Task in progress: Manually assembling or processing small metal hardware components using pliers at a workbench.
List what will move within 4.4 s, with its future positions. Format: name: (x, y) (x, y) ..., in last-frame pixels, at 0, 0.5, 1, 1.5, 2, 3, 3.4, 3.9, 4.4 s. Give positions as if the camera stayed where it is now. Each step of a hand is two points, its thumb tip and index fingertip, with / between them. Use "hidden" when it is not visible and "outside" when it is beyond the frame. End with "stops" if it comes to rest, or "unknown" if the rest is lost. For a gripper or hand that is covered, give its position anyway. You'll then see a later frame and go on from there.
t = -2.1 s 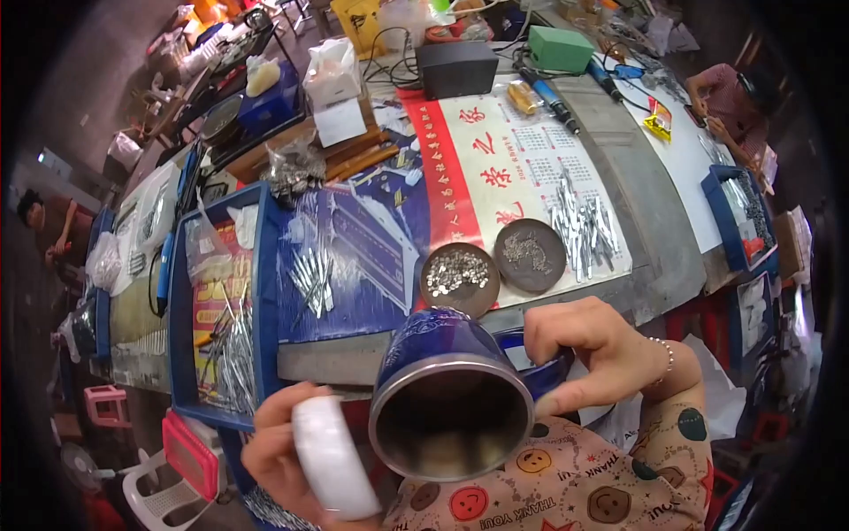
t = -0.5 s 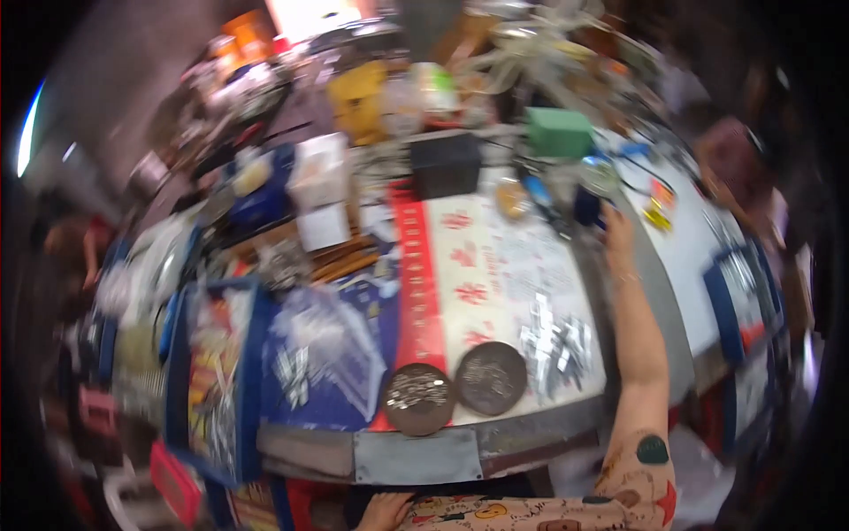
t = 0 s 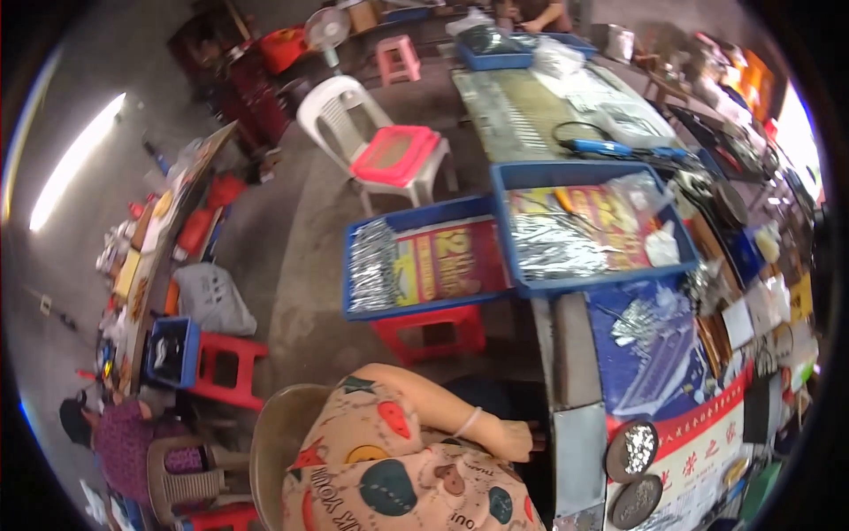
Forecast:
black pliers: hidden hidden hidden hidden (561, 494) (512, 477) (549, 465) (572, 472) (580, 468)
slim silver metal piece: hidden hidden hidden hidden hidden hidden (616, 362) (610, 394) (599, 390)
left hand: (510, 461)/(514, 452) (495, 444)/(510, 441) (532, 459)/(537, 467) (548, 440)/(557, 440) (559, 505)/(573, 507) (625, 300)/(640, 299) (607, 370)/(624, 361) (609, 388)/(617, 391) (596, 385)/(601, 384)
right hand: outside/(704, 522) (635, 488)/(647, 483) (595, 397)/(598, 392) (539, 457)/(544, 455) (523, 494)/(568, 487) (491, 485)/(509, 484) (523, 479)/(524, 467) (544, 475)/(539, 475) (557, 465)/(568, 466)

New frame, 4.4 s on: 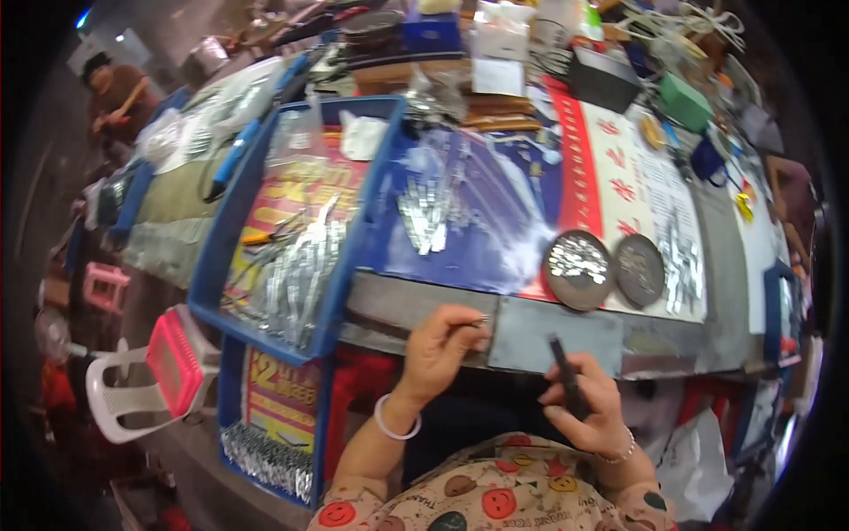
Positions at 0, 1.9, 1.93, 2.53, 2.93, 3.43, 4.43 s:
black pliers: (569, 380) (531, 443) (530, 446) (534, 449) (529, 453) (530, 442) (521, 442)
slim silver metal piece: (480, 324) (479, 419) (480, 421) (497, 435) (494, 431) (488, 426) (487, 419)
left hand: (472, 328)/(474, 317) (474, 421)/(475, 428) (474, 422)/(476, 428) (493, 433)/(495, 437) (489, 429)/(490, 433) (485, 422)/(485, 429) (483, 415)/(483, 422)
right hand: (548, 409)/(556, 398) (540, 489)/(545, 457) (540, 490)/(544, 459) (545, 487)/(554, 463) (540, 489)/(551, 467) (546, 476)/(551, 453) (543, 479)/(547, 462)

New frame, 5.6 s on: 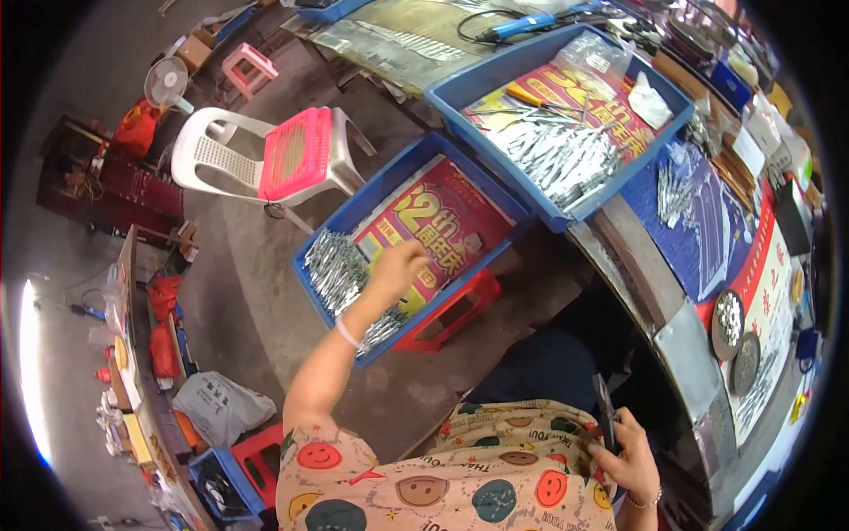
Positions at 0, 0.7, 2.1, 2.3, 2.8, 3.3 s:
black pliers: (606, 413) (569, 398) (609, 403) (607, 406) (604, 411) (613, 418)
left hand: (426, 260)/(423, 256) (433, 285)/(436, 283) unknown
right hand: (595, 453)/(603, 438) (560, 434)/(568, 422) (598, 446)/(598, 423) (602, 444)/(602, 424) (602, 448)/(598, 433) (608, 454)/(605, 436)

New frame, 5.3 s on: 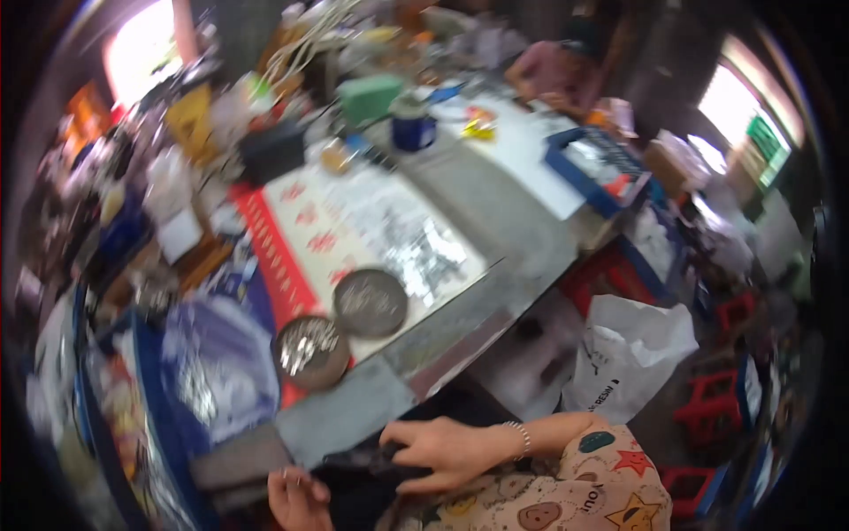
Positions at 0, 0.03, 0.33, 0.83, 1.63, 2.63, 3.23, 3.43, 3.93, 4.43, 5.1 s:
black pliers: (378, 459) (382, 466) (401, 468) (391, 467) (387, 468) (395, 482) (390, 483) (376, 498) (360, 514) (366, 526) (401, 485)
slim silver metal piece: (287, 478) (293, 480) (327, 471) (337, 473) (334, 473) (334, 479) outside outside hidden hidden hidden
left hand: (286, 482)/(291, 482) (292, 477)/(297, 479) (320, 470)/(327, 473) (331, 476)/(338, 475) (329, 472)/(336, 474) (329, 480)/(334, 482) outside outside outside outside (209, 362)/(211, 363)
right hand: (408, 490)/(412, 466) (412, 488)/(416, 465) (436, 483)/(423, 463) (432, 481)/(417, 462) (432, 488)/(408, 465) (421, 504)/(407, 504) (418, 496)/(406, 491) (404, 510)/(400, 503) (383, 529)/(379, 522) outside/(390, 519) (423, 505)/(416, 496)

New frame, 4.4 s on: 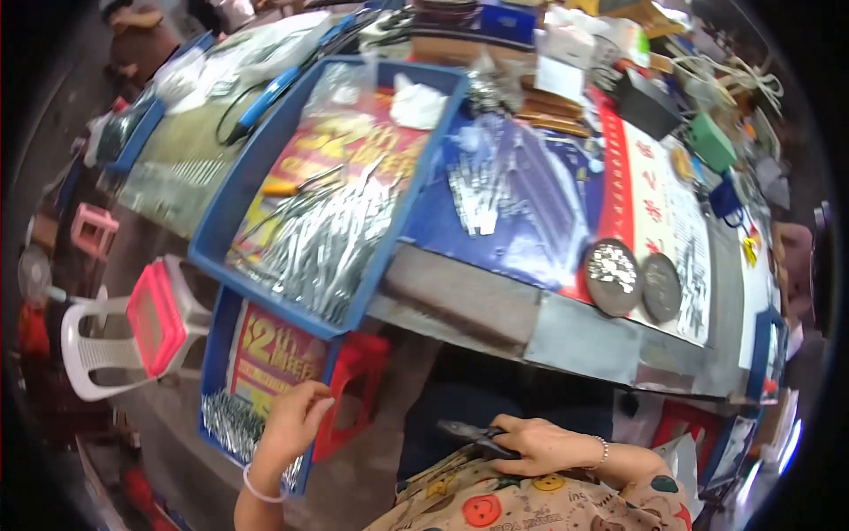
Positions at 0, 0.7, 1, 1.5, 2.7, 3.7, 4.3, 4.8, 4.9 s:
black pliers: (480, 439) (557, 433) (550, 433) (548, 418) (573, 346) (562, 404) (552, 404) (551, 407) (545, 413)
slim silver metal piece: hidden hidden (538, 203) (506, 306) (522, 317) (540, 373) (527, 374) stops
left hand: (330, 402)/(327, 395) (498, 189)/(492, 190) (542, 198)/(534, 197) (500, 316)/(508, 291) (517, 318)/(516, 313) (533, 377)/(532, 379) (522, 377)/(522, 379) (519, 379)/(518, 381) (513, 382)/(514, 384)
right hand: (499, 467)/(504, 450) (558, 463)/(551, 450) (555, 463)/(546, 452) (551, 451)/(545, 438) (582, 388)/(596, 371) (576, 437)/(590, 419) (564, 443)/(567, 411) (563, 440)/(574, 423) (561, 454)/(559, 438)

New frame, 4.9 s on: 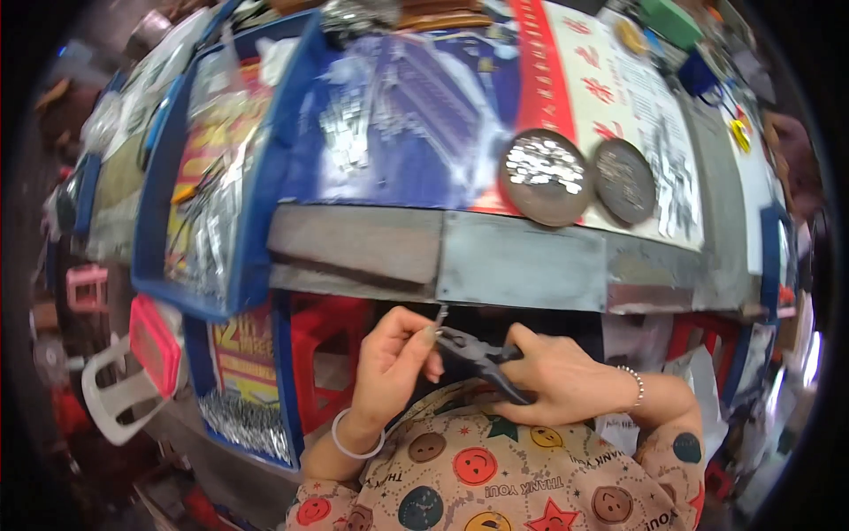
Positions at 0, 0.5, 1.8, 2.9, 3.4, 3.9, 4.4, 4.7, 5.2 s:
black pliers: (486, 360) (466, 379) (478, 382) (473, 387) (475, 369) (512, 359) (499, 365) (484, 381) (469, 395)
slim silver metal piece: (439, 321) (256, 356) hidden hidden hidden hidden hidden hidden hidden
slim silver metal piece: hidden hidden hidden hidden hidden hidden hidden (337, 96) (323, 208)
left hand: (429, 331)/(433, 332) (263, 359)/(263, 360) outside unknown
right hand: (511, 409)/(510, 388) (488, 413)/(494, 394) (499, 419)/(505, 400) (490, 427)/(494, 403) (495, 409)/(484, 394) (522, 399)/(509, 386) (520, 397)/(514, 381) (509, 415)/(505, 396) (490, 430)/(485, 412)

